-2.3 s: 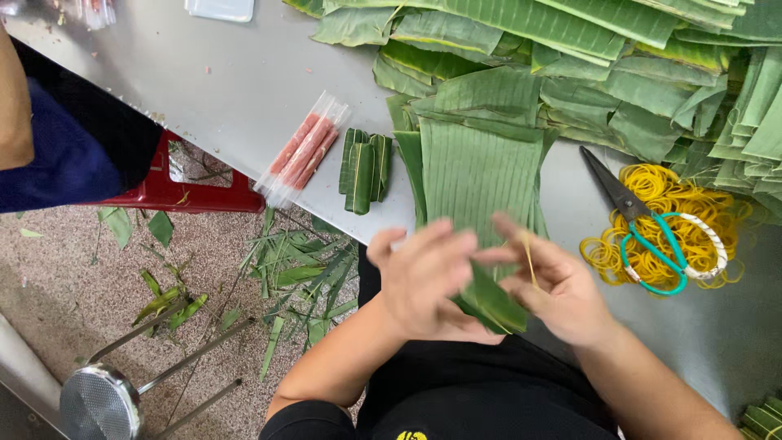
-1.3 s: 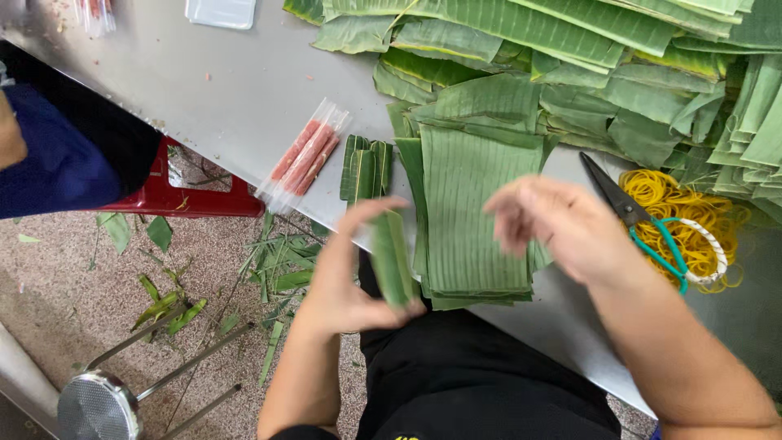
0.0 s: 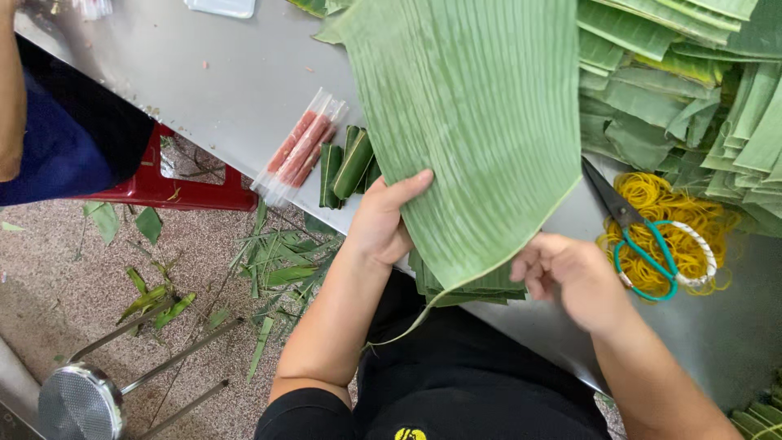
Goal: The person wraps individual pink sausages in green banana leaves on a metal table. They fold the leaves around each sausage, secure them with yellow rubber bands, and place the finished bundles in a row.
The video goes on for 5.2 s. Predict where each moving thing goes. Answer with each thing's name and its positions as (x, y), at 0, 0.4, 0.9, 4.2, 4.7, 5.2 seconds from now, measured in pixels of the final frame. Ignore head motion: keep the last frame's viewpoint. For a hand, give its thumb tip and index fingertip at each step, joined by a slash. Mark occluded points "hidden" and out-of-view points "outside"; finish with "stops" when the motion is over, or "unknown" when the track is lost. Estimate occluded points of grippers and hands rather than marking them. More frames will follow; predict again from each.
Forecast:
large pale banana leaf: (470, 128) (473, 135) (590, 158) hidden hidden hidden
left hand: (424, 176)/(436, 154) (405, 190)/(415, 174) (367, 179)/(374, 166) (486, 303)/(502, 261) (485, 298)/(501, 257) (497, 269)/(495, 222)
right hand: (519, 248)/(517, 235) (527, 229)/(528, 204) (559, 247)/(541, 258) (635, 11)/(654, 7) unknown

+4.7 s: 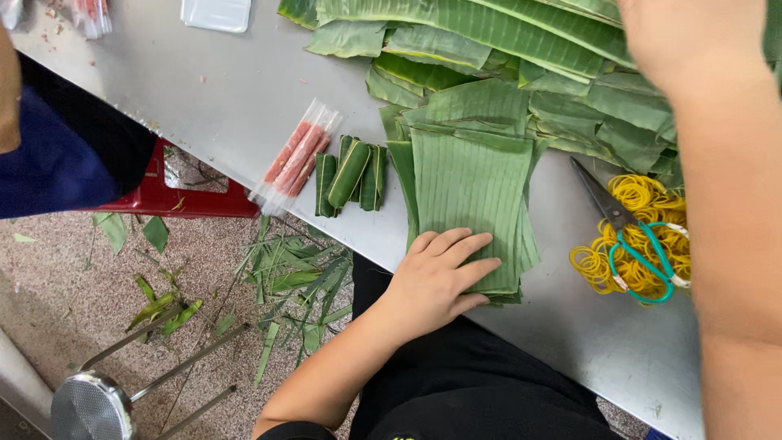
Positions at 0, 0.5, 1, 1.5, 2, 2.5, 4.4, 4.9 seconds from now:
large dark banana leaf: hidden (622, 30) (513, 95) (572, 100) (494, 115) (482, 122) hidden hidden
left hand: (481, 303)/(496, 262) (491, 275)/(488, 227) (385, 157)/(398, 142) (300, 150)/(305, 160) (351, 155)/(393, 138) (372, 161)/(380, 145) unknown

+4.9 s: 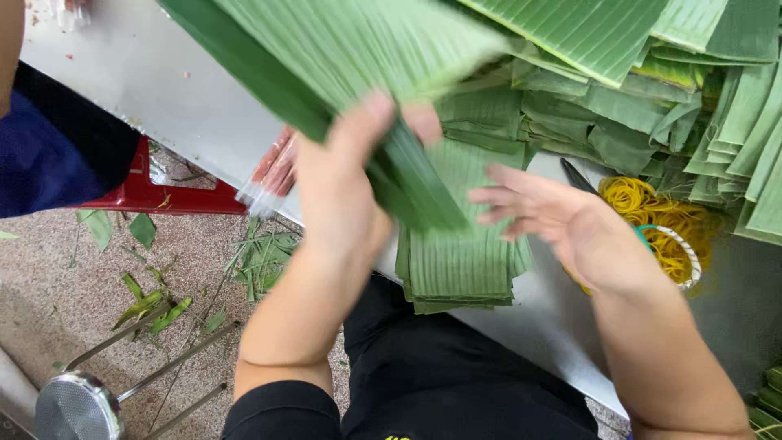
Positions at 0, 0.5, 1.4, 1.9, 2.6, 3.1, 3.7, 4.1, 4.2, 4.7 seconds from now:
banana leaf piece with trailing fiber: (360, 67) (418, 157) (619, 20) (612, 48) stops
torn banana leaf strip: hidden hidden (355, 277) (501, 282) (481, 308) (471, 224) (455, 233) (467, 234) stops
pink sausage in plastic sleeve: hidden hidden hidden hidden hidden hidden (286, 155) (432, 268) (441, 268) (467, 267)
left hand: (377, 110)/(384, 95) (348, 204)/(351, 179) (342, 266)/(381, 253) (473, 289)/(503, 291) (482, 323)/(473, 316) (442, 310)/(448, 281) (299, 163)/(284, 154) (416, 274)/(422, 251) (412, 265)/(429, 257) (440, 278)/(430, 280)
right hand: (598, 208)/(515, 171) (540, 184)/(531, 165) (711, 8)/(632, 42) (557, 243)/(519, 232) (494, 289)/(494, 273) (477, 282)/(457, 251) (442, 309)/(431, 265) (463, 294)/(458, 272) (480, 287)/(478, 289) (498, 266)/(513, 269)

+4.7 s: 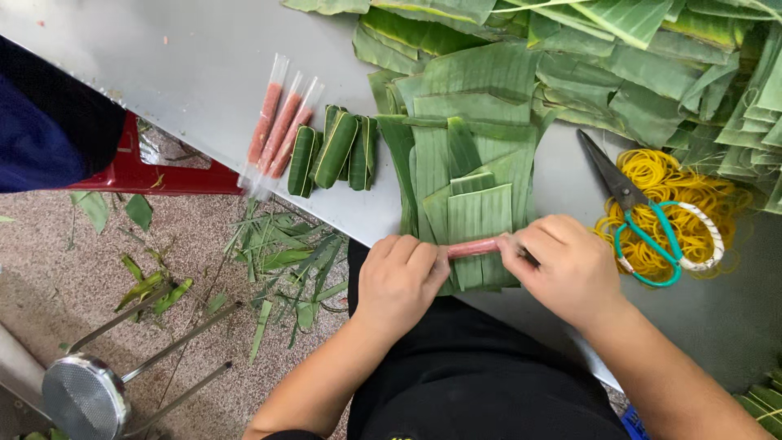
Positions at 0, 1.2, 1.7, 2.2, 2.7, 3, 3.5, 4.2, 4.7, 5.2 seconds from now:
torn banana leaf strip: (479, 218) (474, 218) (458, 211) hidden hidden hidden hidden hidden hidden hidden
pink sausage in plastic sleeve: (473, 247) hidden (432, 212) hidden hidden hidden hidden hidden hidden hidden
banana leaf wrapper bundle: (495, 156) (495, 156) (472, 238) (469, 216) (463, 221) (465, 207) (466, 189) (468, 130) (445, 195) (476, 247)
left hand: (444, 258)/(433, 261) (467, 255)/(462, 235) (456, 297)/(453, 285) (459, 223)/(460, 212) (454, 254)/(458, 228) (457, 216)/(459, 201) (462, 210)/(461, 190) (463, 153)/(456, 112) (468, 216)/(455, 171) (484, 289)/(474, 197)
right hand: (505, 245)/(521, 248) (485, 251)/(488, 222) (483, 239)/(477, 213) (485, 231)/(490, 209) (474, 253)/(471, 219) (478, 221)/(475, 199) (477, 206)/(478, 180) (489, 159)/(481, 128) (476, 217)/(485, 164) (481, 303)/(477, 234)

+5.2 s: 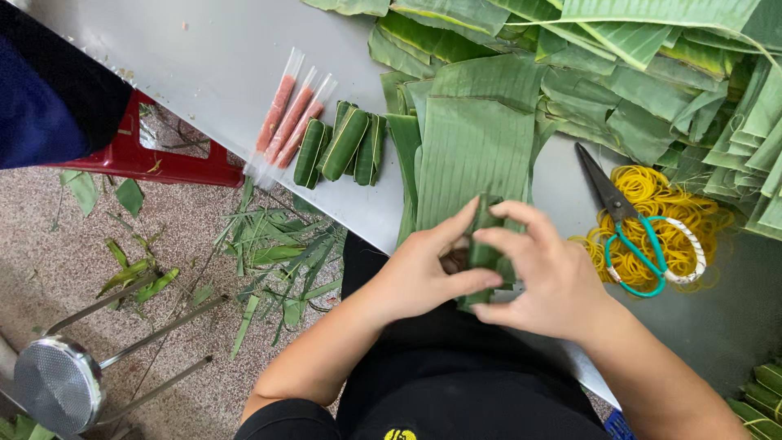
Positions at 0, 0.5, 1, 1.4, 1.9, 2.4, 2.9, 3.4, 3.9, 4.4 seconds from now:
banana leaf wrapper bundle: (484, 248) (471, 257) (490, 283) (504, 303) (511, 303) (497, 281) (499, 284) (470, 242) (415, 195) (491, 272)
yellow rubber band: hidden hidden hidden hidden hidden hidden (552, 244) (473, 251) (464, 257) (518, 283)
left hand: (488, 290)/(482, 199) (485, 309)/(473, 226) (455, 290)/(500, 299) (482, 344)/(497, 253) (506, 338)/(512, 251) (501, 326)/(492, 227) (495, 351)/(499, 222) (479, 294)/(461, 194) (429, 237)/(441, 179) (505, 313)/(472, 224)
right hand: (482, 304)/(483, 236) (471, 313)/(468, 245) (467, 300)/(468, 278) (516, 264)/(501, 243) (527, 257)/(509, 253) (662, 192)/(667, 185) (573, 237)/(575, 232) (499, 310)/(496, 301) (499, 345)/(495, 327) (512, 293)/(480, 253)

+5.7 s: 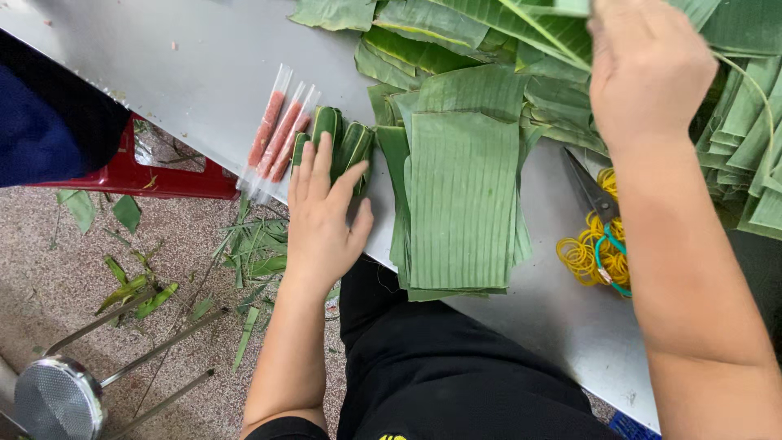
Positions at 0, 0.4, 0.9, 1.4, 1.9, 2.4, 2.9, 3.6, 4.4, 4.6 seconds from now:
banana leaf piece with trailing fiber: (574, 10) (415, 128) (644, 134) (320, 206) (248, 203) (64, 279) (469, 296) (463, 267) (449, 191) (453, 194)
pink sausage in plastic sleeve: (265, 128) (265, 128) (265, 128) (265, 128) (265, 128) (265, 128) (265, 128) (265, 128) (321, 198) (423, 229)
left hand: (364, 205)/(360, 166) (405, 165)/(416, 139) (274, 153)/(290, 154) (327, 245)/(449, 169) (337, 205)/(363, 189) (105, 281)/(47, 252) (415, 236)/(446, 236) (447, 274)/(442, 258) (344, 202)/(338, 176) (402, 226)/(418, 215)
right hand: (609, 45)/(603, 15) (467, 242)/(470, 204) (619, 183)/(604, 178) (475, 248)/(504, 257) (479, 249)/(489, 276) (550, 171)/(518, 170) (464, 311)/(451, 244) (484, 255)/(483, 236) (447, 256)/(436, 220) (470, 248)/(459, 241)

